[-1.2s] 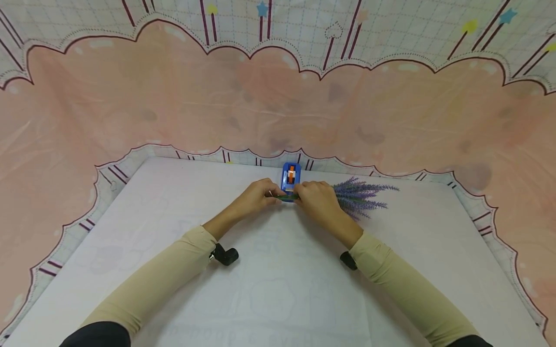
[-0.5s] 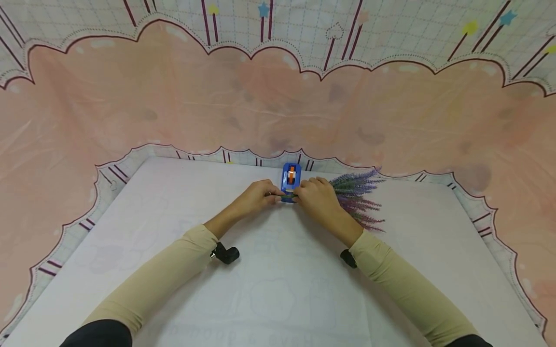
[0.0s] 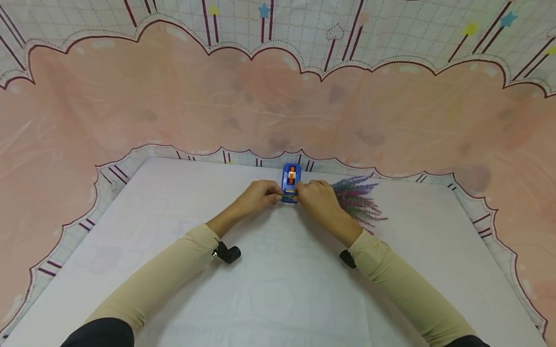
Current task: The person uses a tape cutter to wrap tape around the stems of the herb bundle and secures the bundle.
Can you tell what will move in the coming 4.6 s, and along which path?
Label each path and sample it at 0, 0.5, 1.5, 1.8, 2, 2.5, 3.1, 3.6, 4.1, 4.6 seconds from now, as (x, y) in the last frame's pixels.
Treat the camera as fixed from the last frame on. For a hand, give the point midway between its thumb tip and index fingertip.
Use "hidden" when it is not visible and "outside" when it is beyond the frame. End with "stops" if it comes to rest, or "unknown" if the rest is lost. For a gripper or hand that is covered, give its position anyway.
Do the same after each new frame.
right hand: (291, 195) (289, 193) (287, 195) (287, 195) (287, 194) (287, 195) (287, 196) (289, 200) (292, 213) (293, 212)

